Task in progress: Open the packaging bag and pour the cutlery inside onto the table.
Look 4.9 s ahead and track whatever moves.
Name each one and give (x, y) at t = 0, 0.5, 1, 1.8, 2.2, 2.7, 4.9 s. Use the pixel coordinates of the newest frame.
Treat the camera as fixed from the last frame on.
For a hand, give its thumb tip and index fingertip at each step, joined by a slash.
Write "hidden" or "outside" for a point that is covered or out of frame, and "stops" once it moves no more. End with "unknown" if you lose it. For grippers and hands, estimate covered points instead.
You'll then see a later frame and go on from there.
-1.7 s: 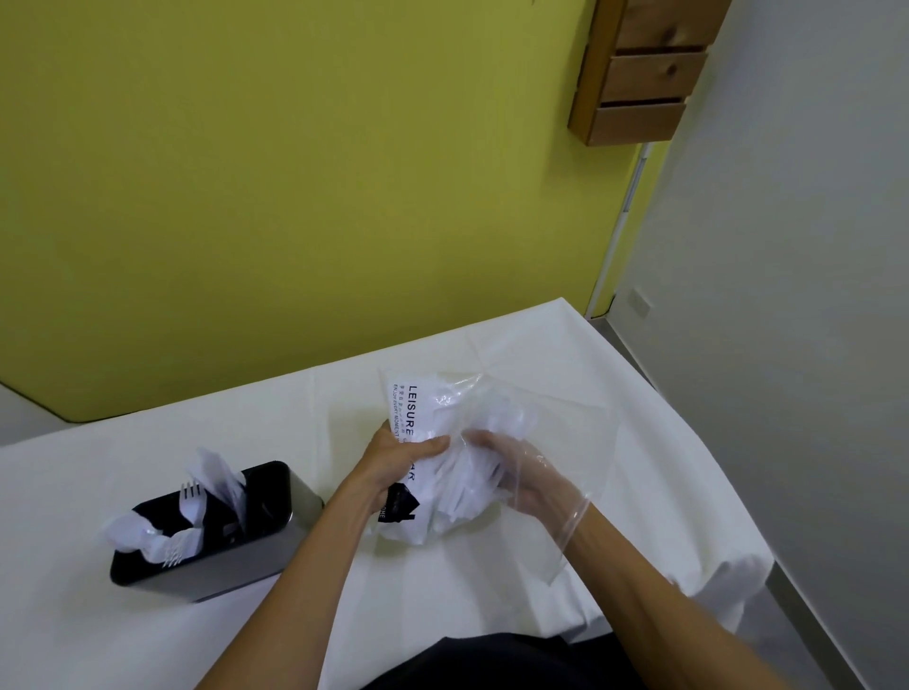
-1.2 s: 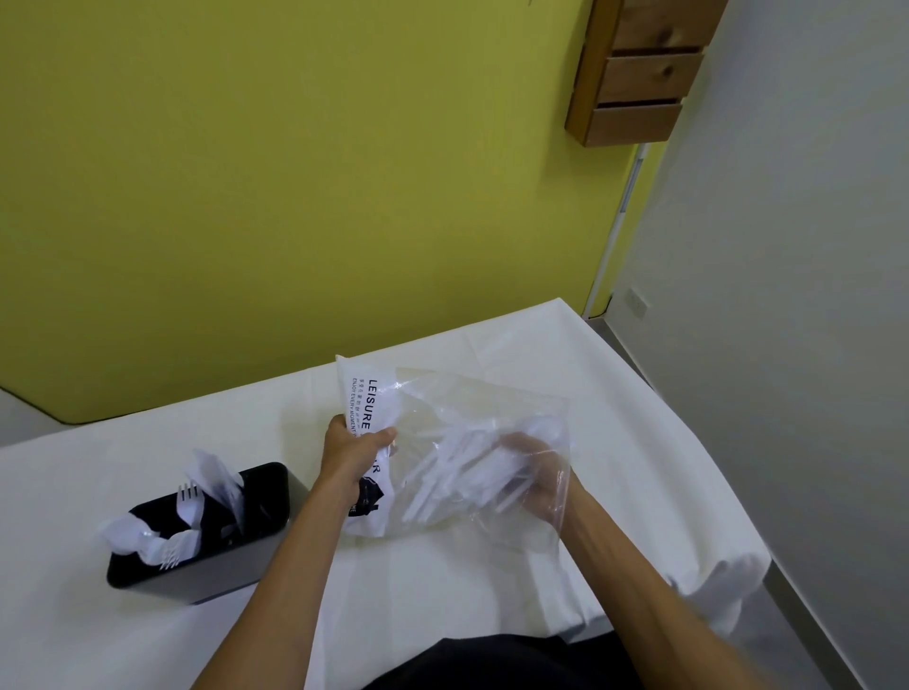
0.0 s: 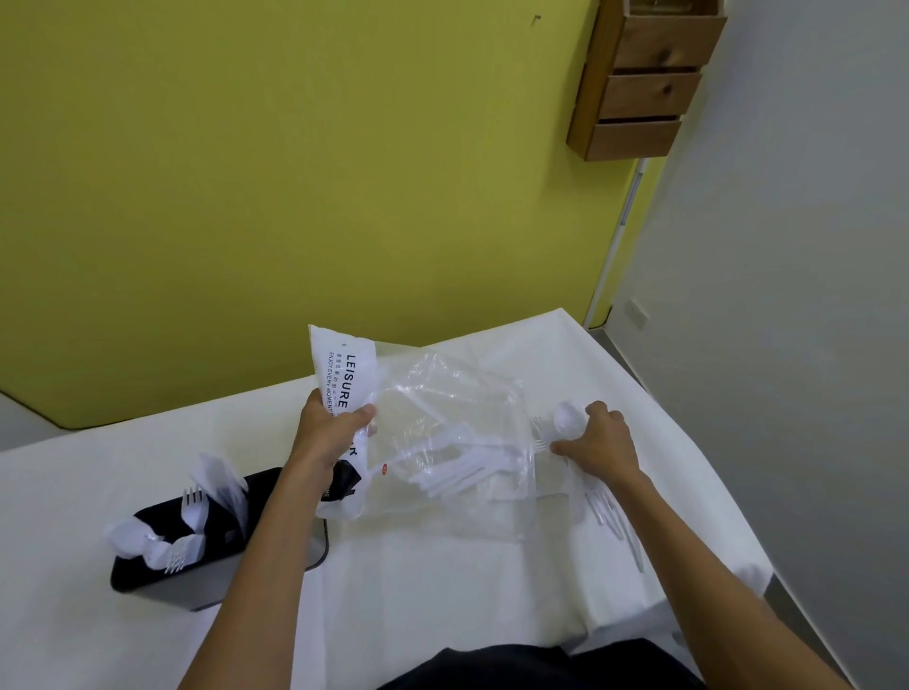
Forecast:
clear plastic packaging bag: (423, 434) (416, 431) (413, 441) (398, 420) (411, 430) (396, 434) (452, 457)
left hand: (373, 409)/(356, 391) (370, 408)/(353, 390) (363, 422)/(347, 405) (352, 403)/(336, 385) (361, 416)/(344, 397) (341, 408)/(323, 388) (405, 377)/(416, 394)
right hand: (551, 446)/(589, 418) (510, 465)/(496, 449) (481, 467)/(490, 480) (509, 439)/(490, 442) (513, 479)/(485, 489) (522, 446)/(526, 452) unknown

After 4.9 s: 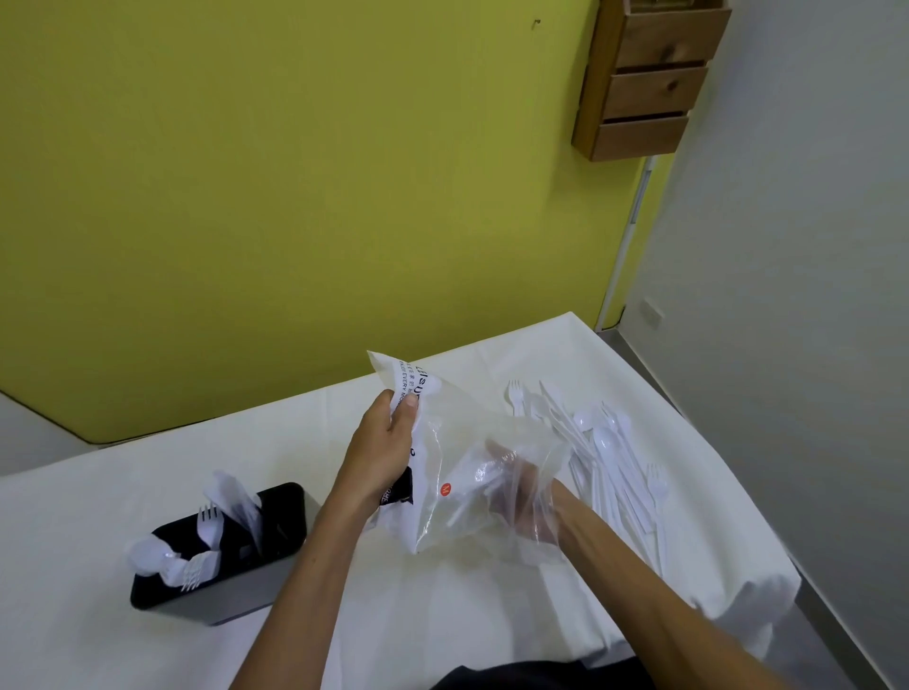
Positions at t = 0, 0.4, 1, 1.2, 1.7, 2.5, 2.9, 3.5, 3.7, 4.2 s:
clear plastic packaging bag: (462, 469) (454, 470) (416, 463) (422, 462) (414, 466) (377, 470) (361, 468) (446, 478) (442, 473) (354, 462)
bunch of white plastic knives: hidden hidden (534, 473) (545, 474) (546, 473) (513, 479) stops
white plastic knife: hidden hidden hidden hidden hidden hidden hidden hidden (406, 483) (494, 483)
left hand: (412, 390)/(423, 407) (413, 424)/(387, 411) (332, 405)/(322, 392) (334, 400)/(325, 381) (321, 412)/(325, 374) (316, 404)/(319, 403) (278, 419)/(292, 401) (397, 435)/(395, 437) (363, 415)/(375, 423) (260, 399)/(269, 408)

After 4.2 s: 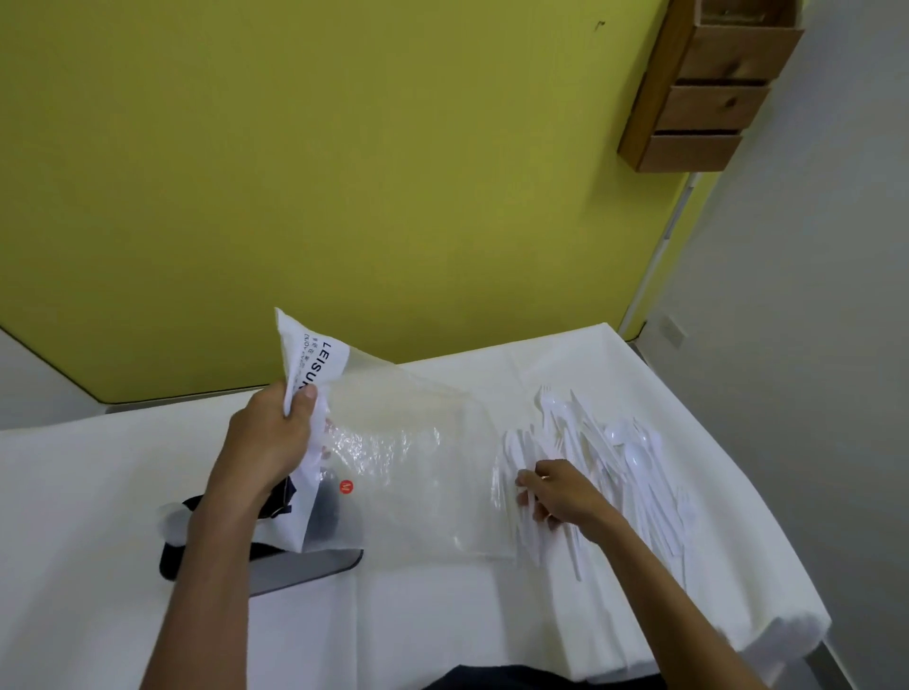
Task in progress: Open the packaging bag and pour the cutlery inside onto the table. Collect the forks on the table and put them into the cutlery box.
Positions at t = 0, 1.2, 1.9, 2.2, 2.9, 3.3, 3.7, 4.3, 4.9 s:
clear plastic packaging bag: (398, 458) outside outside outside hidden hidden hidden hidden hidden
bunch of white plastic knives: (554, 491) (554, 491) (554, 491) (554, 491) (554, 491) (554, 491) (523, 486) (487, 494) (479, 489)
left hand: (304, 384)/(310, 394) outside (81, 608)/(38, 588) (122, 497)/(106, 454) (417, 450)/(429, 415) (467, 522)/(477, 483) (506, 504)/(512, 461) (500, 511)/(504, 473) (520, 504)/(496, 471)
right hand: (525, 474)/(524, 495) (52, 505)/(80, 477) (93, 498)/(105, 479) (135, 441)/(141, 430) (485, 453)/(480, 437) (511, 529)/(503, 509) (551, 519)/(552, 496) (550, 505)/(555, 487) (544, 518)/(550, 499)

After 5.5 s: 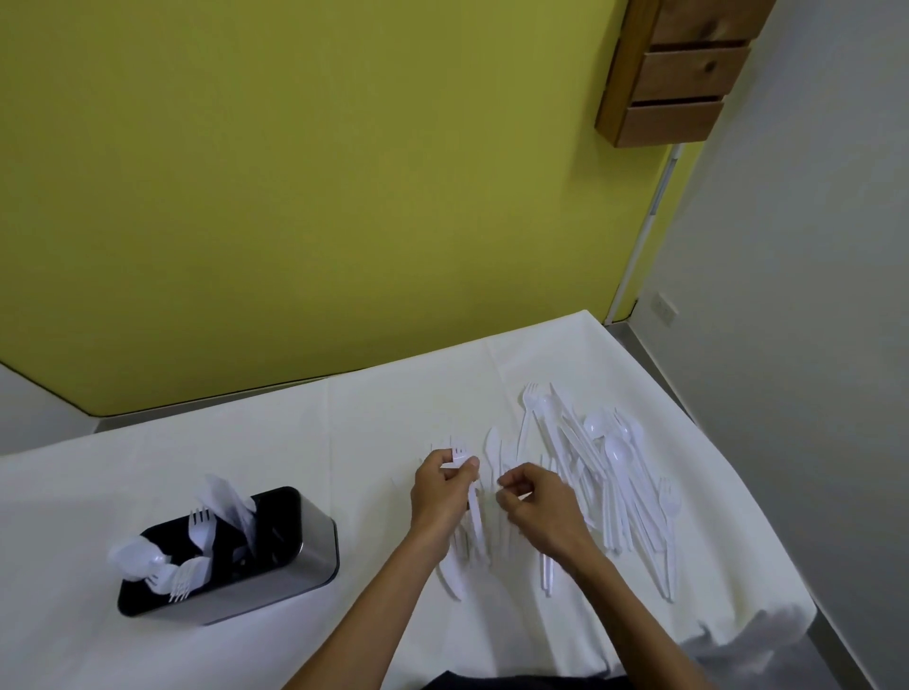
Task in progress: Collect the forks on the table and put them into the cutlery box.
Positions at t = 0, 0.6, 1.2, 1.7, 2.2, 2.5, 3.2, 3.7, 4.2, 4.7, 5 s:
bunch of white plastic spoons and forks: (608, 472) (608, 472) (608, 472) (630, 474) (631, 468) (644, 473) stops
bunch of white plastic forks: (467, 491) (465, 496) (476, 490) (472, 505) (466, 507) (462, 505) (482, 496) (535, 477) (462, 474) (481, 501) (497, 496)
white plastic spoon: hidden hidden hidden hidden (568, 491) (543, 540) (551, 585) stops
left hand: (473, 460)/(467, 460) (457, 470)/(459, 465) (469, 460)/(479, 464) (471, 489)/(482, 478) (461, 490)/(479, 466) (457, 486)/(477, 465) (485, 475)/(503, 458) (561, 478)/(555, 439) (474, 452)/(485, 436) (497, 474)/(505, 453) (519, 439)/(523, 451)
right hand: (503, 491)/(501, 484) (521, 454)/(530, 460) (551, 515)/(556, 490) (577, 501)/(584, 471) (608, 466)/(606, 456) (555, 472)/(580, 468) (580, 505)/(576, 496) (559, 455)/(567, 448) (569, 483)/(589, 481) (583, 500)/(585, 504) (522, 499)/(517, 507)

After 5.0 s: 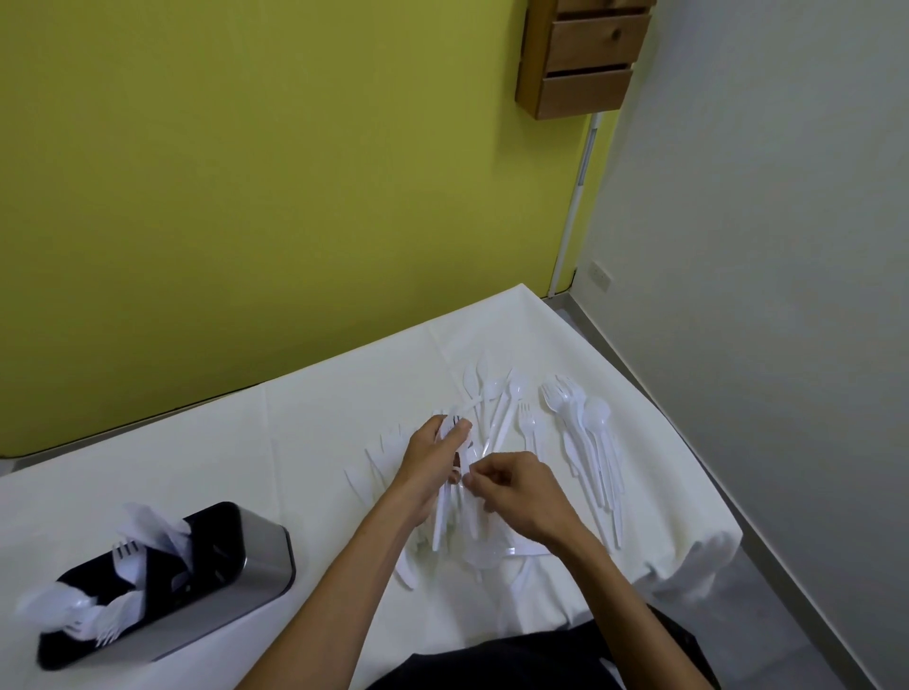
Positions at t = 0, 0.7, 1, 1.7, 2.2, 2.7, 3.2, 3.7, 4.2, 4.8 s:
bunch of white plastic forks: (447, 477) (444, 477) (434, 484) (421, 450) (295, 480) outside (122, 556) (141, 549) (134, 564) (124, 581)
left hand: (464, 418)/(469, 429) (435, 456)/(442, 438) (446, 440)/(440, 443) (398, 406)/(405, 413) (213, 431)/(247, 464) outside (89, 541)/(112, 546) (105, 533)/(128, 524) (91, 502)/(136, 539) (296, 481)/(307, 462)
right hand: (471, 476)/(467, 485) (543, 456)/(551, 454) (546, 458)/(559, 455) (478, 451)/(477, 457) (354, 467)/(328, 484) (204, 567)/(218, 514) (195, 572)/(212, 516) (192, 574)/(205, 522) (186, 577)/(196, 528) (361, 519)/(363, 482)

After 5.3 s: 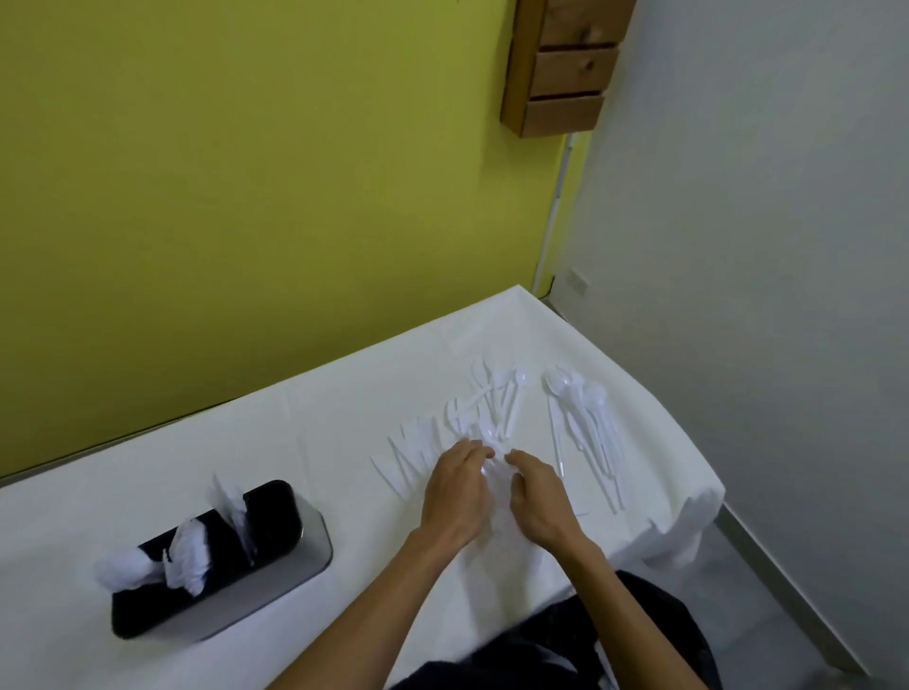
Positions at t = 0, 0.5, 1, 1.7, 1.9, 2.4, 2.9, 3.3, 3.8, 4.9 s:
bunch of white plastic spoons and forks: (585, 420) (585, 420) (588, 410) (594, 409) (606, 410) stops
bunch of white plastic forks: hidden hidden hidden hidden (568, 409) (516, 418) (485, 424) (484, 434) (494, 432) (466, 426)
left hand: (475, 465)/(487, 444) (480, 470)/(494, 452) (504, 482)/(526, 454) (495, 451)/(506, 429) (492, 442)/(509, 426) (511, 388)/(513, 401) (484, 396)/(492, 392) (501, 383)/(492, 396) (476, 407)/(482, 411) (447, 374)/(454, 380)
right hand: (523, 479)/(510, 466) (560, 443)/(557, 428) (557, 425)/(562, 411) (522, 410)/(540, 396) (534, 404)/(548, 413) (512, 401)/(509, 419) (576, 430)/(578, 431) (531, 429)/(527, 439) (585, 420)/(587, 412) (549, 424)/(529, 438)

